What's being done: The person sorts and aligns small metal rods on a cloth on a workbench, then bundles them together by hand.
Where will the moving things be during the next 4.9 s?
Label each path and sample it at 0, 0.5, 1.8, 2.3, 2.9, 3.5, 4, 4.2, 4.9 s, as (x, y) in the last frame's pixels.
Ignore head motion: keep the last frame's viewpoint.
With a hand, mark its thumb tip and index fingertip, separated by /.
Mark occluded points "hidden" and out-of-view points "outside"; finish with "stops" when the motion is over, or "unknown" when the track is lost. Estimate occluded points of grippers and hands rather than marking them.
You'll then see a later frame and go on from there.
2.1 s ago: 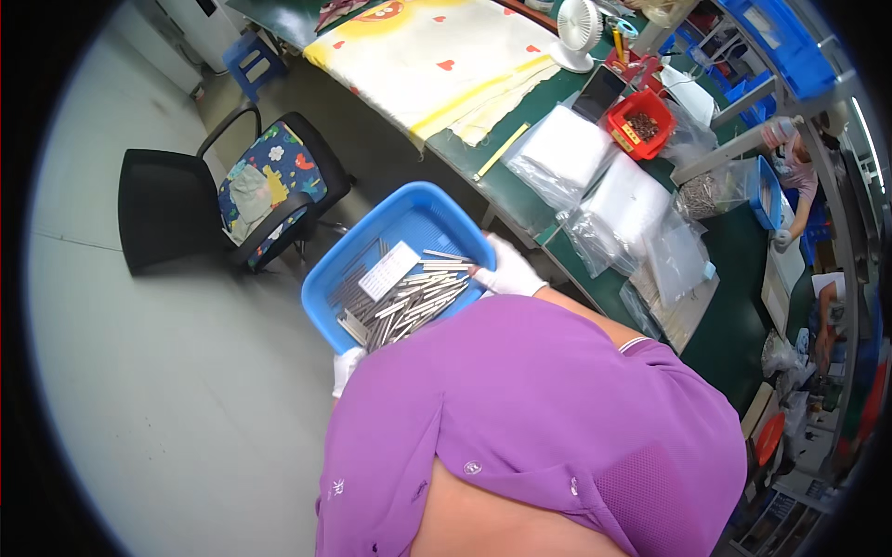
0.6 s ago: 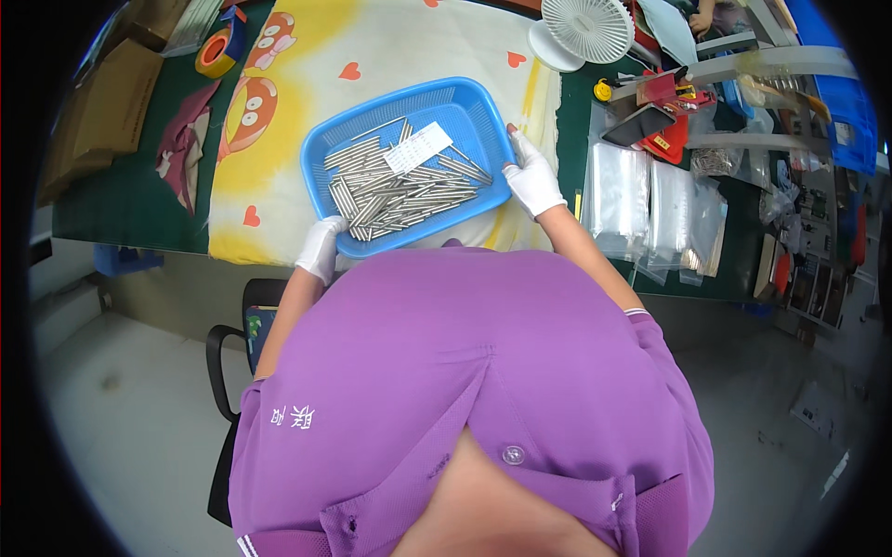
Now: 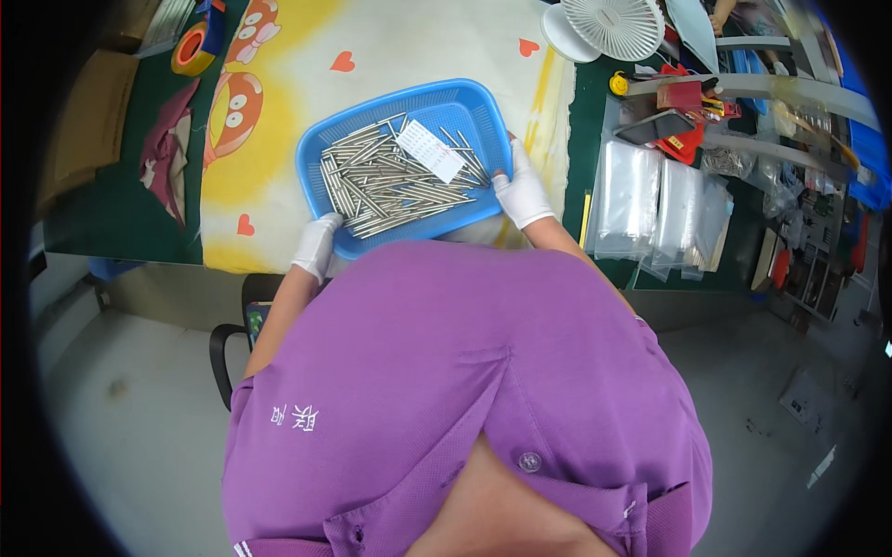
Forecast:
blue plastic basket: (404, 164) (402, 163) (410, 171) (396, 109) outside (222, 172) stops
white paper slip: (431, 150) (426, 120) (432, 110) stops
left hand: (341, 215)/(353, 214) (338, 212)/(348, 211) (291, 171)/(342, 185) (284, 165)/(318, 171) (340, 212)/(317, 187) (340, 207)/(314, 187) (377, 220)/(379, 193) (381, 237)/(387, 213) (406, 256)/(424, 254)
right hand: (500, 170)/(511, 132) (446, 144)/(452, 105) (510, 121)/(501, 124) (499, 49)/(489, 75) outside (346, 240)/(316, 232) (535, 328)/(536, 325) (520, 305)/(522, 301) (453, 274)/(454, 270)

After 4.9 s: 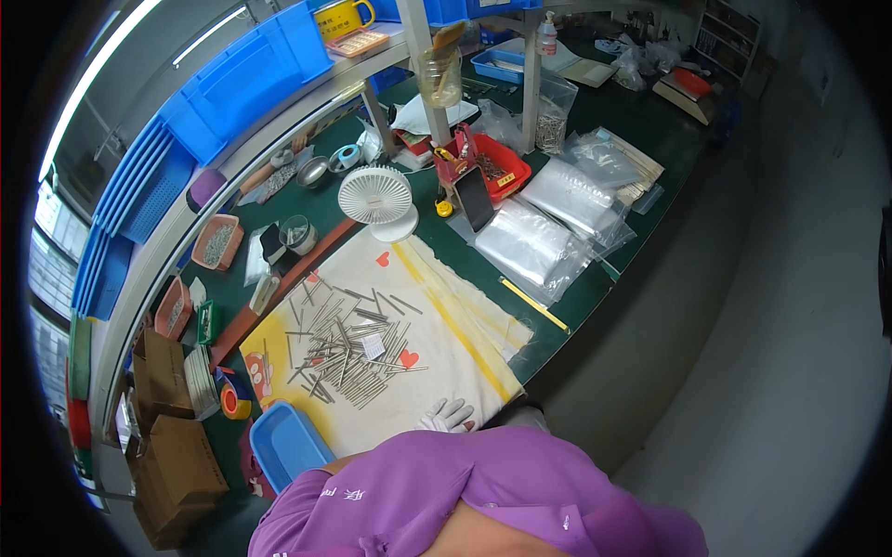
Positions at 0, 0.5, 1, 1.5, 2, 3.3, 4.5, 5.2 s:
large batch of metal rods: hidden hidden hidden hidden hidden (378, 388) (389, 395) (392, 402)
left hand: (463, 437)/(472, 426) (476, 439)/(485, 428) (466, 438)/(475, 427) (368, 451)/(352, 437) (375, 452)/(353, 438) (378, 408)/(362, 395) (392, 404)/(369, 392) (405, 421)/(383, 405)
right hand: (532, 420)/(534, 416) (554, 430)/(558, 427) (589, 480)/(592, 476) (544, 311)/(534, 304) (546, 312)/(539, 304) (415, 359)/(412, 352) (427, 361)/(427, 351) (404, 372)/(388, 366)

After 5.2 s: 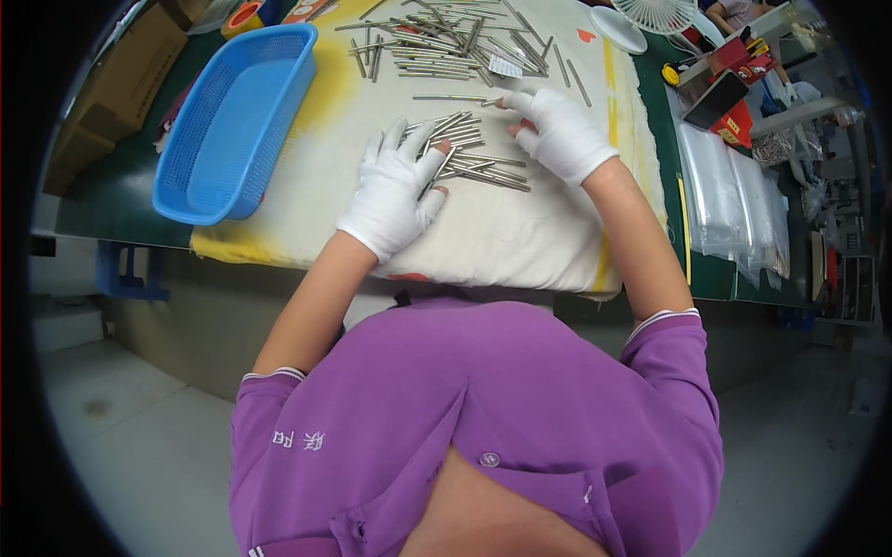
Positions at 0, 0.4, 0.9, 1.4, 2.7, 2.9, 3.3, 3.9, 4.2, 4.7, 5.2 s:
large batch of metal rods: (457, 150) (454, 164) (459, 160) (448, 161) (436, 143) (439, 143) (440, 147) (446, 154) stops
left hand: (441, 188)/(442, 142) (428, 222)/(441, 181) (441, 213)/(442, 159) (455, 217)/(446, 161) (408, 105)/(395, 77) (403, 89)/(395, 63) (381, 97)/(379, 77) (445, 167)/(405, 116) (441, 208)/(426, 128) (427, 143)/(397, 103) (446, 149)/(428, 106)
right hand: (511, 135)/(502, 109) (541, 121)/(543, 114) (499, 189)/(500, 150) (469, 180)/(447, 143) (438, 84)/(430, 82) (446, 58)/(418, 71) (487, 60)/(447, 58) (489, 157)/(483, 119) (483, 195)/(467, 135) (482, 108)/(461, 95) (537, 72)/(507, 65)

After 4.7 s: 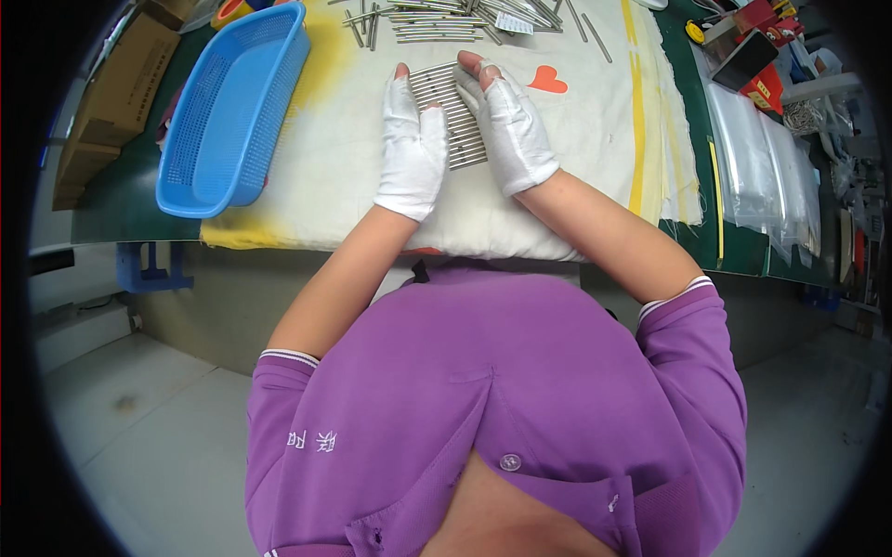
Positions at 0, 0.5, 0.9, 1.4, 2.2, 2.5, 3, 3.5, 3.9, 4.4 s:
large batch of metal rods: (449, 117) (457, 119) (457, 147) (445, 119) (453, 134) (448, 145) (439, 119) (437, 116) (446, 139) (452, 132)
left hand: (434, 109)/(399, 70) (457, 114)/(433, 70) (468, 193)/(451, 128) (441, 95)/(418, 52) (461, 142)/(433, 86) (364, 127)/(331, 84) (317, 145)/(303, 110) (318, 138)/(308, 110) (390, 101)/(398, 70) (423, 112)/(426, 97)
right hand: (489, 68)/(467, 56) (548, 27)/(515, 22) (578, 34)/(550, 27) (576, 34)/(547, 30) (572, 35)/(547, 29) (491, 146)/(468, 104) (438, 115)/(424, 68) (437, 110)/(422, 68) (457, 180)/(440, 124) (501, 150)/(486, 145)

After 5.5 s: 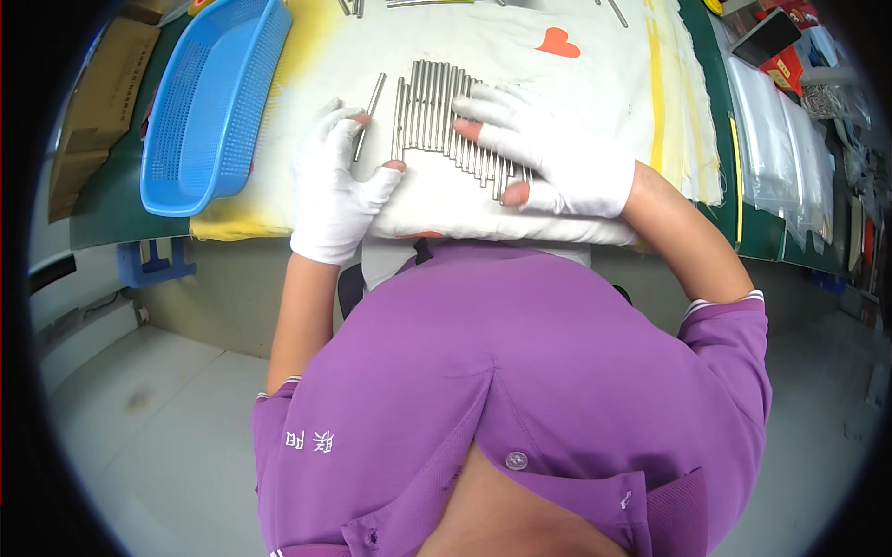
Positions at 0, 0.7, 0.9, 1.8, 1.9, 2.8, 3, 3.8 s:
large batch of metal rods: (454, 123) (460, 144) (460, 142) (473, 141) (466, 139) (443, 144) (423, 143) (452, 141)
left hand: (402, 167)/(371, 121) (412, 187)/(391, 141) (410, 189)/(390, 142) (533, 205)/(523, 88) (526, 225)/(550, 145) (414, 209)/(437, 154) (363, 196)/(377, 152) (438, 213)/(478, 166)
right hand: (503, 197)/(466, 113) outside/(355, 72) outside/(404, 31) outside/(420, 50) outside/(446, 18) outside outside outside

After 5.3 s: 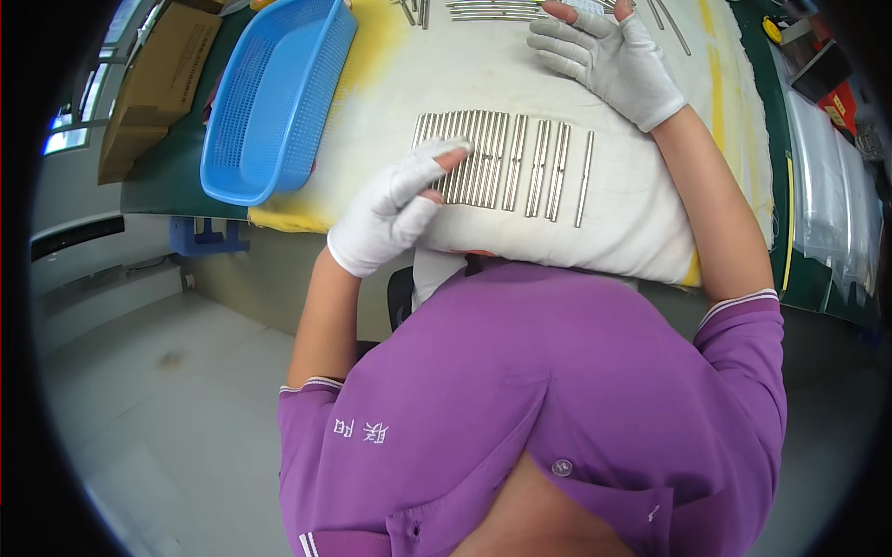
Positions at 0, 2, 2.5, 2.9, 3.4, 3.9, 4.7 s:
large batch of metal rods: (499, 163) (552, 172) (517, 165) (481, 152) (464, 153) (447, 152) (447, 152)
small bundle of metal rods: hidden hidden (494, 7) outside (477, 23) (597, 25) (605, 112)
left hand: (440, 195)/(465, 156) (607, 185)/(642, 139) (496, 186)/(525, 131) (552, 211)/(571, 160) (497, 201)/(517, 150) (555, 162)/(552, 56) (613, 124)/(633, 54)
right hand: outside/(549, 13) outside (611, 6)/(584, 1) (517, 3)/outside (519, 30)/(523, 24) (576, 64)/(567, 56) (571, 125)/(559, 101)

